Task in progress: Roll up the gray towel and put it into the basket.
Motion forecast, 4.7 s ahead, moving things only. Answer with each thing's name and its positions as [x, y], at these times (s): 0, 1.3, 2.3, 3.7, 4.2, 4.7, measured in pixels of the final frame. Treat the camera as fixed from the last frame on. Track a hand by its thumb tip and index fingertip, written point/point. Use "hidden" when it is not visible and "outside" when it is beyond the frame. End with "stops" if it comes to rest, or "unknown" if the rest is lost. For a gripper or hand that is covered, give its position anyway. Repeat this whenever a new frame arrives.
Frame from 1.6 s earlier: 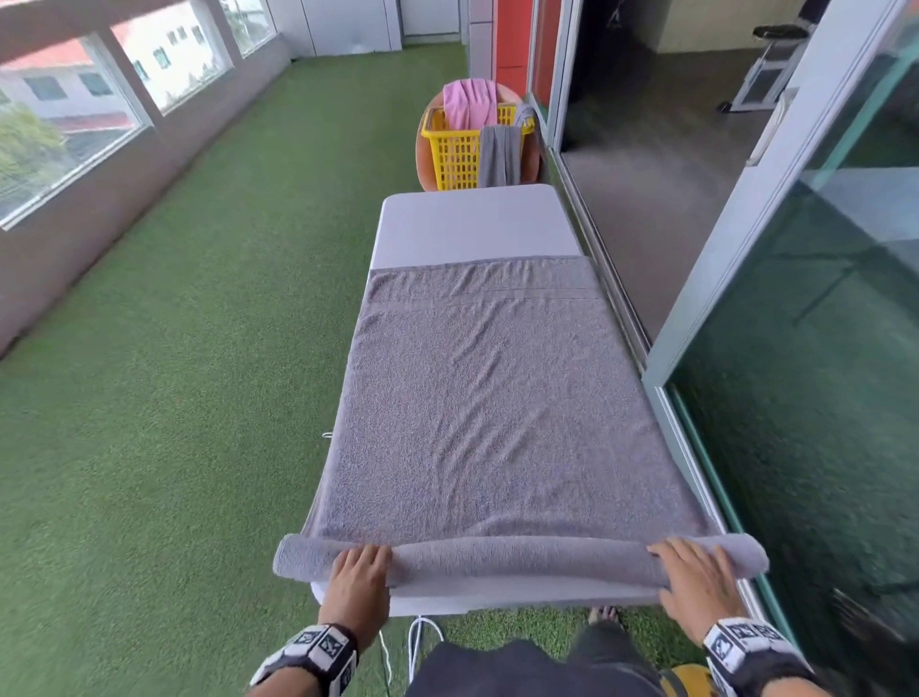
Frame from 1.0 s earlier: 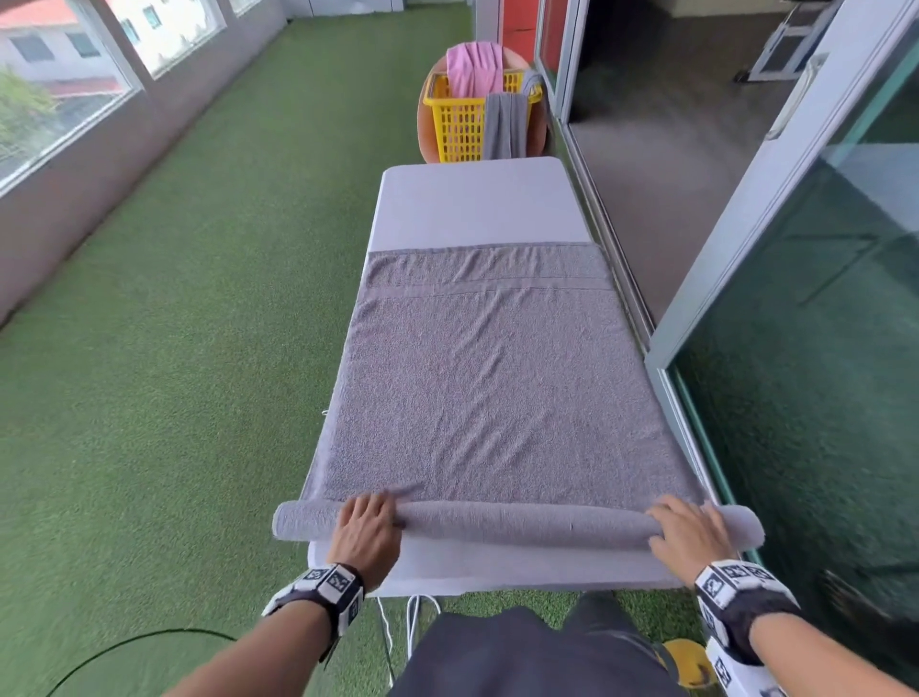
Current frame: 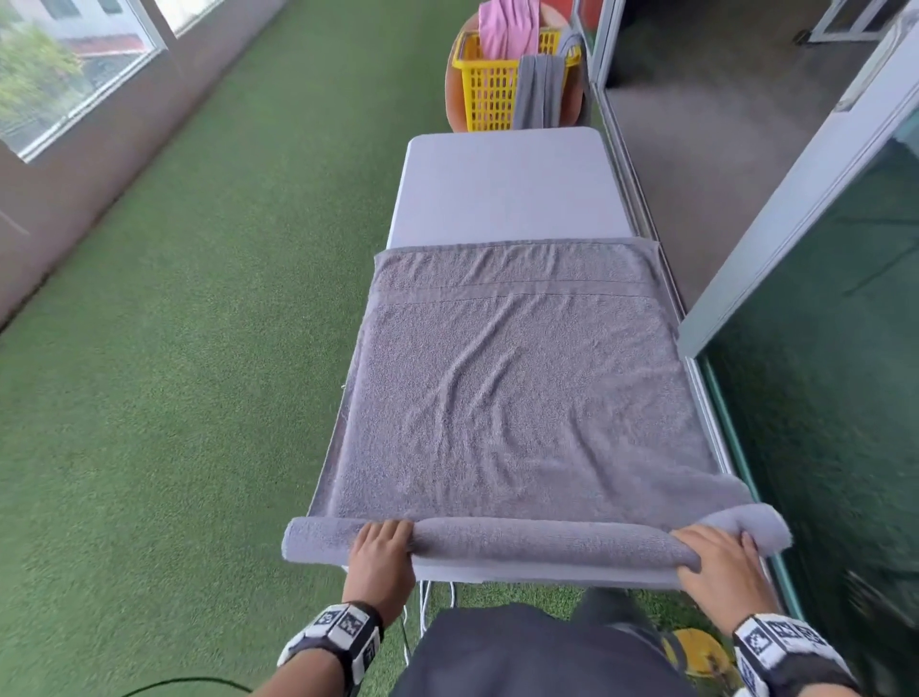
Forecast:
left hand: [398, 572]/[417, 546] [403, 545]/[401, 528] [393, 505]/[403, 486] [403, 489]/[418, 486] [401, 509]/[421, 491] [400, 514]/[420, 511]
right hand: [682, 576]/[666, 543] [674, 546]/[658, 522] [664, 505]/[657, 493] [672, 497]/[660, 492] [659, 514]/[647, 478] [668, 505]/[648, 499]

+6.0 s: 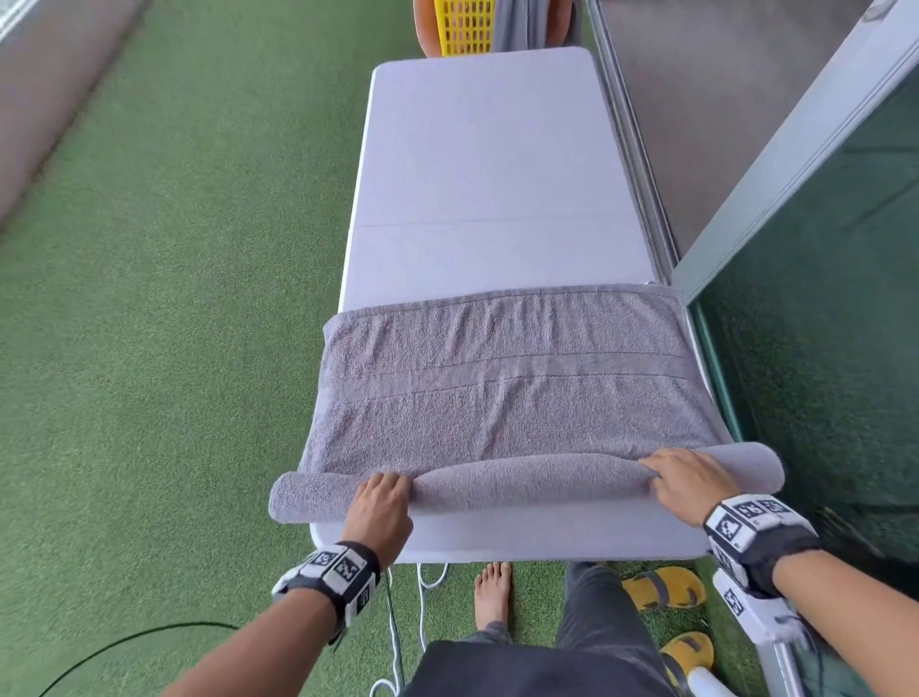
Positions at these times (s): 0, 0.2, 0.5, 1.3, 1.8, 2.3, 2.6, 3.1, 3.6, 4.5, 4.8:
gray terry towel: [517, 402] [516, 394] [515, 396] [519, 433] [520, 427] [521, 435] [523, 457] [524, 441] [529, 448] [523, 396] [522, 396]
left hand: [390, 501]/[412, 494] [391, 471]/[408, 452] [400, 503]/[413, 484] [394, 506]/[414, 491] [398, 516]/[413, 496] [396, 523]/[414, 501] [390, 541]/[412, 526] [405, 481]/[418, 474] [417, 494]/[420, 477] [420, 418]/[403, 388] [385, 420]/[363, 404]
right hand: [652, 473]/[633, 452] [644, 454]/[628, 443] [647, 479]/[633, 462] [646, 503]/[629, 475] [640, 489]/[637, 479] [640, 509]/[634, 469] [647, 517]/[639, 486] [649, 489]/[634, 478] [628, 492]/[624, 456] [618, 409]/[628, 371] [643, 406]/[661, 382]

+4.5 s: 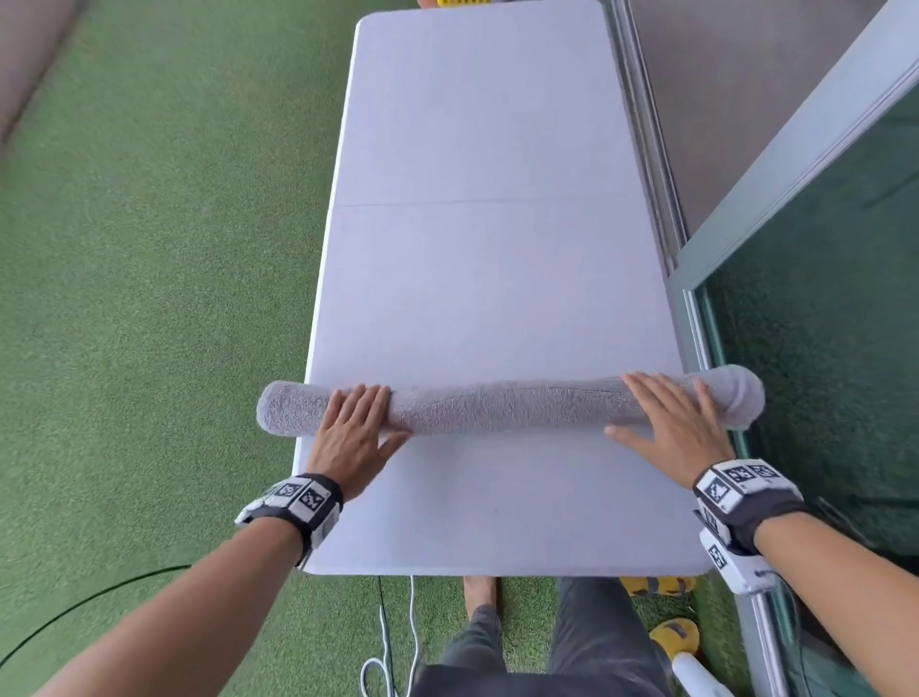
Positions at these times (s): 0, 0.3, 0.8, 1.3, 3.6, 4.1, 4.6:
gray terry towel: [511, 405] [511, 404] [511, 445] [505, 450] hidden hidden hidden
left hand: [400, 428]/[383, 392] [363, 428]/[340, 408] [495, 500]/[486, 499] [499, 559]/[502, 529] unknown
right hand: [614, 423]/[627, 378] [642, 418]/[662, 390] [529, 485]/[555, 492] [460, 506]/[557, 457] unknown

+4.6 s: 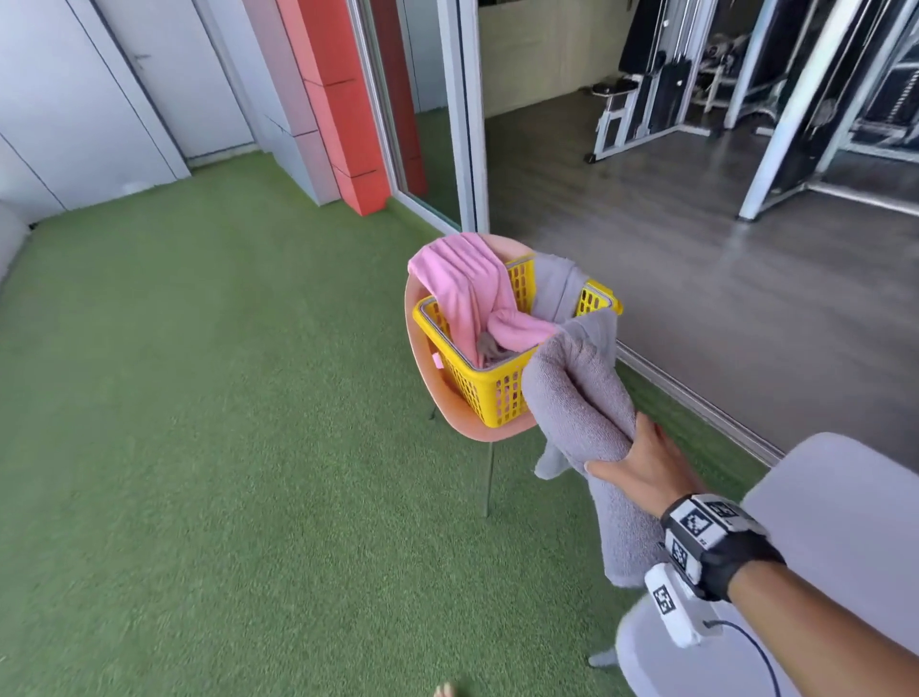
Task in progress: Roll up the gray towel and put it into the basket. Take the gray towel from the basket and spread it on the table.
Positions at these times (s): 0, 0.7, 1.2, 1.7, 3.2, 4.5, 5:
light gray towel: [592, 333] [592, 333] [592, 333] [592, 333] [580, 354] [647, 244] [695, 359]

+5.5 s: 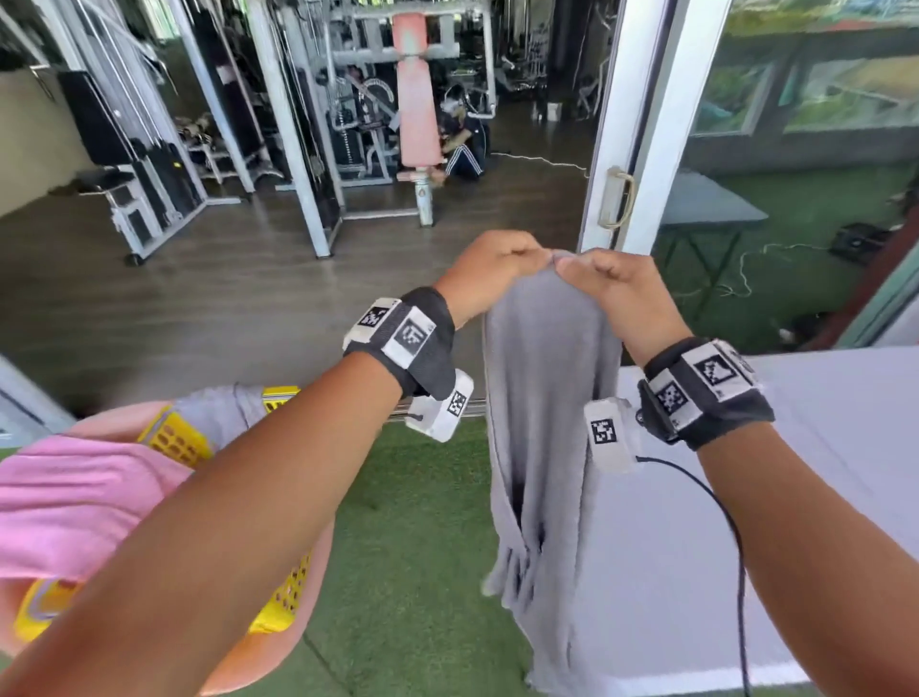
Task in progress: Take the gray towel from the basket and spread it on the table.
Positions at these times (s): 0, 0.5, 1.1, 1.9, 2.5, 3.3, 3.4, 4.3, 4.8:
light gray towel: [546, 460] [428, 495] [387, 526] [395, 538] [383, 547] [371, 540] [365, 536] [371, 498] [389, 483]
left hand: [554, 256]/[546, 272] [399, 339]/[391, 355] [378, 376]/[394, 380] [326, 356]/[341, 381] [367, 402]/[397, 405] [337, 391]/[360, 404] [278, 346]/[291, 358] [312, 333]/[331, 349] [335, 336]/[351, 351]
right hand: [553, 258]/[568, 291] [398, 334]/[404, 348] [372, 364]/[379, 373] [355, 395]/[397, 418] [343, 351]/[387, 387] [337, 339]/[371, 372] [330, 389]/[368, 412] [349, 367]/[399, 386] [330, 298]/[343, 336]

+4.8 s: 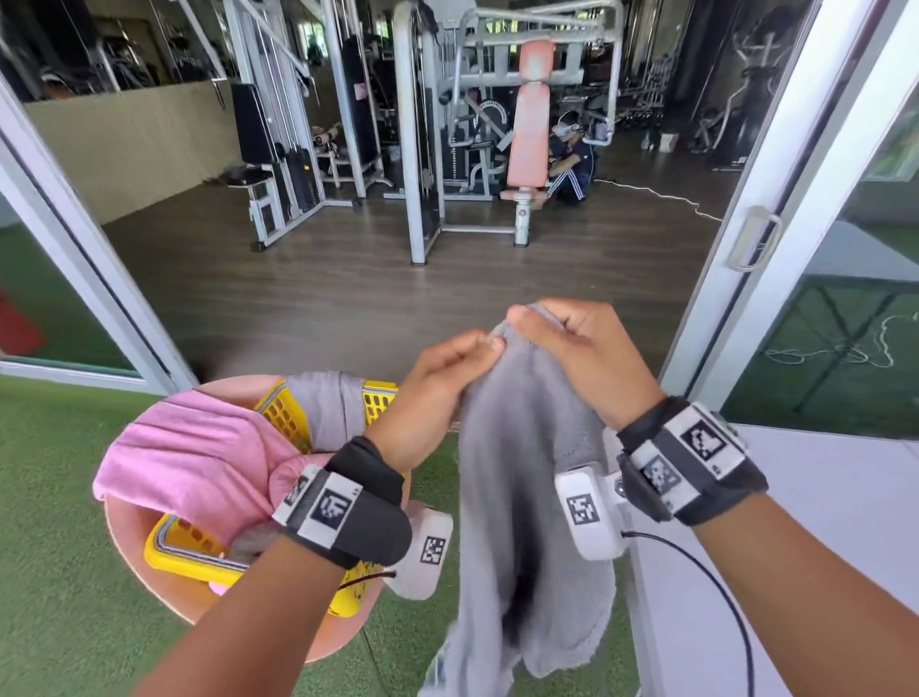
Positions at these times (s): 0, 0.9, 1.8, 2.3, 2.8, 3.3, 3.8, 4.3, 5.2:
light gray towel: [528, 503] [496, 485] [486, 464] [473, 458] [482, 462] [455, 427] [439, 438] [439, 432] [460, 436]
left hand: [505, 347]/[520, 364] [453, 318]/[472, 325] [474, 311]/[496, 314] [420, 243]/[414, 282] [476, 307]/[495, 310] [398, 218]/[398, 246] [456, 239]/[454, 258] [392, 239]/[399, 246] [477, 306]/[483, 305]
right hand: [513, 310]/[517, 348] [507, 386]/[532, 408] [508, 304]/[510, 330] [471, 334]/[486, 365] [474, 294]/[469, 299] [496, 355]/[483, 354] [472, 301]/[463, 306] [467, 316]/[463, 332] [470, 283]/[470, 286]

